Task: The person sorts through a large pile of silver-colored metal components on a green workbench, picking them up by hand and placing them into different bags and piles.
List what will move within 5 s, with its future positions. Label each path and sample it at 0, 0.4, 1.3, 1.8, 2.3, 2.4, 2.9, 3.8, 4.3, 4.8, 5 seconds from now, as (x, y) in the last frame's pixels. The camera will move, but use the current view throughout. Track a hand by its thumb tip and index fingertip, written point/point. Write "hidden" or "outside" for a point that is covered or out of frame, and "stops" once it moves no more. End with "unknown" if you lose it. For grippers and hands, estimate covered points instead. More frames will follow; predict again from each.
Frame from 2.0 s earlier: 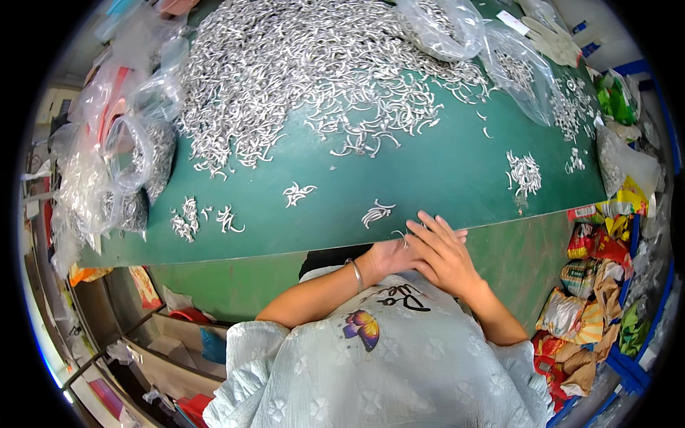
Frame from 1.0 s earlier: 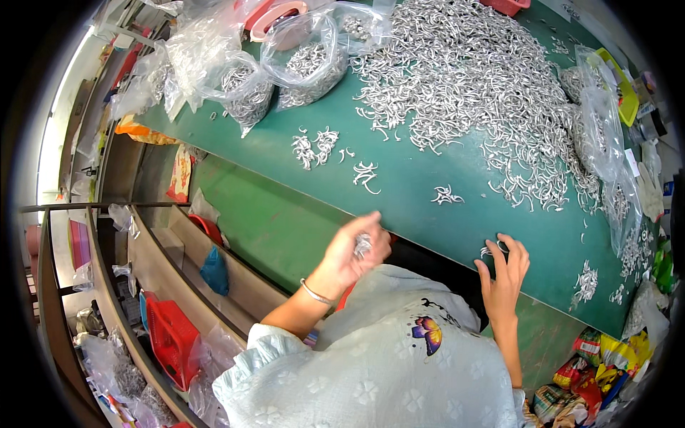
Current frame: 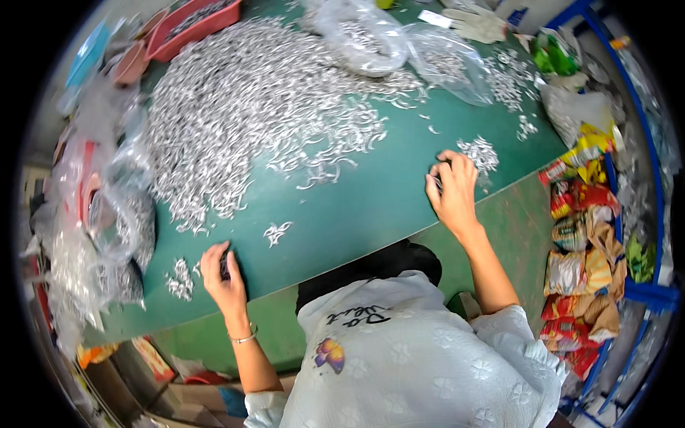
loose clump of curved silver metal pieces: hidden hidden (329, 168) (343, 171) (340, 169) (340, 169) (340, 163) (330, 167) stops
left hand: (227, 253)/(225, 244) (218, 256)/(214, 246) (302, 235)/(296, 210) (334, 184)/(338, 162) (321, 165)/(318, 142) (322, 182)/(317, 157) (341, 192)/(343, 167) (343, 203)/(341, 179) (364, 221)/(382, 216) (360, 222)/(377, 216) (354, 209)/(371, 200)
right hand: (430, 179)/(435, 172) (459, 171)/(465, 161) (419, 160)/(421, 136) (355, 174)/(346, 162) (393, 128)/(384, 115) (395, 143)/(389, 127) (387, 187)/(387, 178) (397, 190)/(401, 179) (393, 181)/(394, 170) (388, 184)/(390, 179) (376, 211)/(377, 202)

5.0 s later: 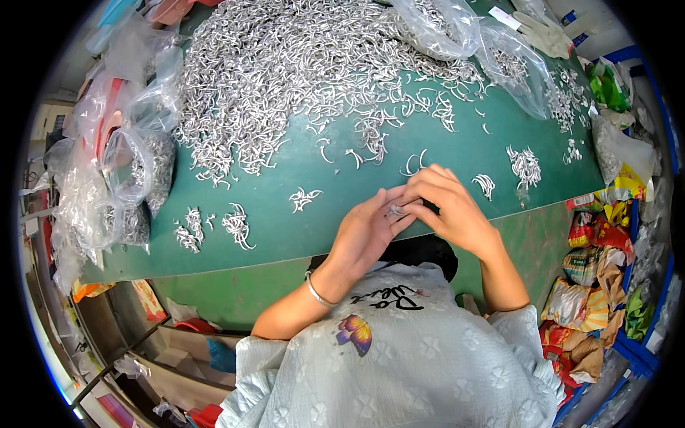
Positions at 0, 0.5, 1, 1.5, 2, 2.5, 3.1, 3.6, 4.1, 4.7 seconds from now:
few short silver metal pieces: (395, 211) (379, 226) (379, 230) (377, 224) (368, 222) (372, 226) (375, 224) (389, 228) stops
left hand: (390, 189)/(408, 183) (382, 211)/(396, 201) (385, 219)/(399, 200) (379, 210)/(393, 196) (370, 209)/(380, 196) (374, 209)/(384, 198) (376, 211)/(390, 199) (391, 213)/(408, 203) (384, 214)/(401, 202) (385, 216)/(403, 204)
right hand: (412, 196)/(415, 187) (410, 149)/(406, 138) (411, 139)/(412, 129) (404, 141)/(406, 137) (428, 197)/(433, 195) (443, 161)/(454, 147) (438, 158)/(440, 150) (418, 153)/(430, 149) (423, 154)/(429, 152) (430, 170)/(434, 155)

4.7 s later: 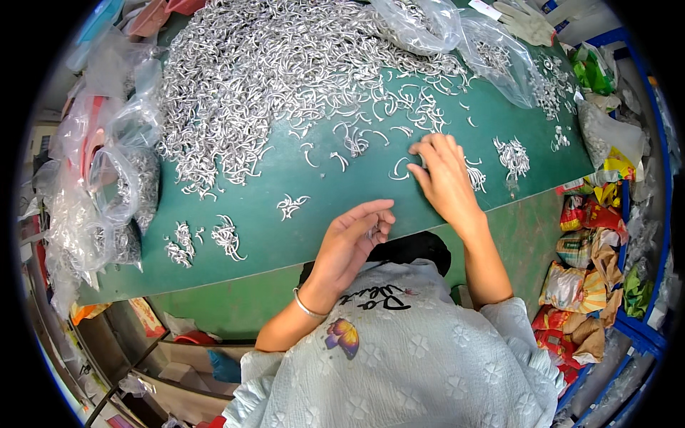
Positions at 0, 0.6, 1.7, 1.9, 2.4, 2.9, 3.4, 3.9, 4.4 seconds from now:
few short silver metal pieces: (374, 231) (376, 234) (357, 219) (353, 221) (352, 224) (391, 207) (340, 221) (296, 234) (261, 245)
left hand: (373, 217)/(390, 204) (378, 219)/(394, 207) (328, 196)/(362, 176) (318, 200)/(354, 177) (314, 196)/(359, 175) (371, 197)/(392, 167) (369, 220)/(381, 193) (277, 235)/(271, 213) (249, 244)/(254, 219)
right hand: (415, 167)/(418, 152) (414, 179)/(416, 166) (368, 228)/(361, 208) (366, 222)/(361, 211) (375, 208)/(375, 199) (398, 194)/(393, 161) (393, 177)/(369, 168) (315, 211)/(299, 204) (290, 233)/(269, 217)

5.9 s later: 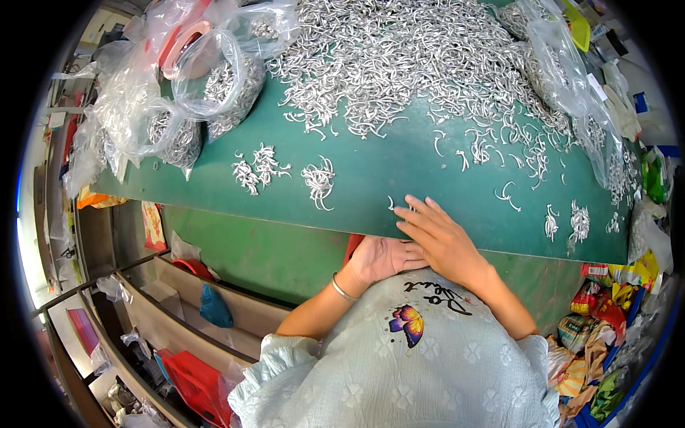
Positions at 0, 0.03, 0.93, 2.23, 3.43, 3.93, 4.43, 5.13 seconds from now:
small cluster of silver metal pieces: (412, 210) (411, 213) (403, 270) hidden hidden hidden hidden hidden
few long curved silver metal pieces: (506, 196) (506, 196) (506, 196) (506, 196) (506, 196) (490, 199) (485, 208) (471, 207)
left hand: (386, 218)/(425, 231) (384, 216)/(423, 227) (409, 236)/(418, 261) (447, 149)/(459, 137) (456, 218)/(469, 211) (469, 221)/(485, 206) (462, 233)/(488, 213) (448, 236)/(466, 229)
right hand: (410, 248)/(400, 224) (411, 253)/(400, 230) (460, 246)/(447, 223) (506, 212)/(514, 205) (490, 203)/(499, 192) (509, 207)/(517, 191) (512, 204)/(517, 190) (521, 160)/(522, 145)

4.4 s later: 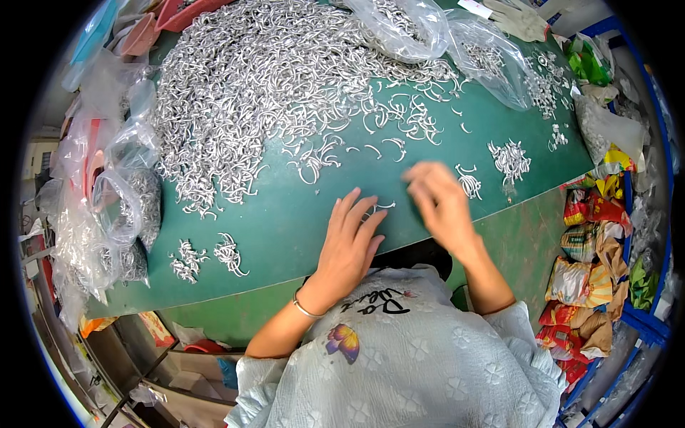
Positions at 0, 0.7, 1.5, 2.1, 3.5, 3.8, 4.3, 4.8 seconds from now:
few long curved silver metal pieces: (376, 210) (364, 214) (353, 231) (365, 234) hidden hidden (367, 240) (369, 237)
left hand: (377, 237)/(389, 208) (365, 245)/(378, 232) (365, 251)/(369, 229) (371, 251)/(376, 234) (375, 243)/(375, 236) (371, 242)/(372, 230) (380, 249)/(376, 239) (375, 243)/(371, 238)
right hand: (416, 184)/(413, 168) (401, 137)/(396, 121) (385, 187)/(385, 177) (393, 199)/(391, 188) (443, 179)/(450, 175) (400, 209)/(399, 205) (351, 183)/(345, 170) (363, 159)/(361, 145)

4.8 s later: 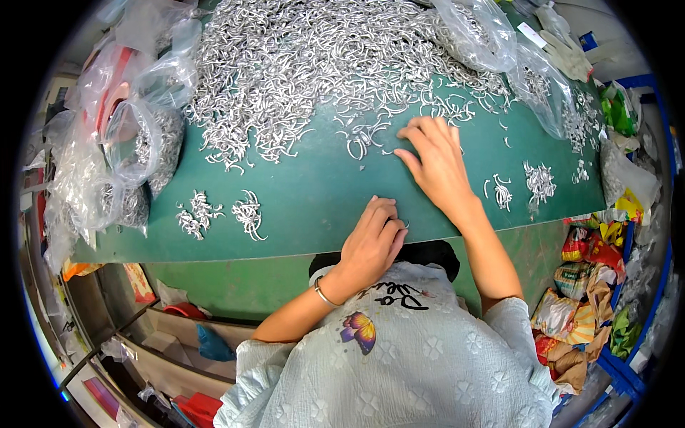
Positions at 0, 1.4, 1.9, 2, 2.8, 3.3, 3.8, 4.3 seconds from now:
few long curved silver metal pieces: (401, 225) hidden hidden hidden (327, 213) stops
left hand: (402, 233)/(401, 227) (341, 215)/(353, 194) (340, 207)/(351, 194) (337, 206)/(347, 193) (398, 204)/(405, 173) (398, 211)/(399, 172) (383, 199)/(389, 170) (403, 206)/(415, 186)
right hand: (408, 147)/(410, 134) (422, 157)/(429, 138) (419, 186)/(416, 172) (430, 178)/(428, 161) (425, 187)/(429, 172) (432, 187)/(432, 172) (420, 192)/(417, 168) (453, 176)/(453, 159)

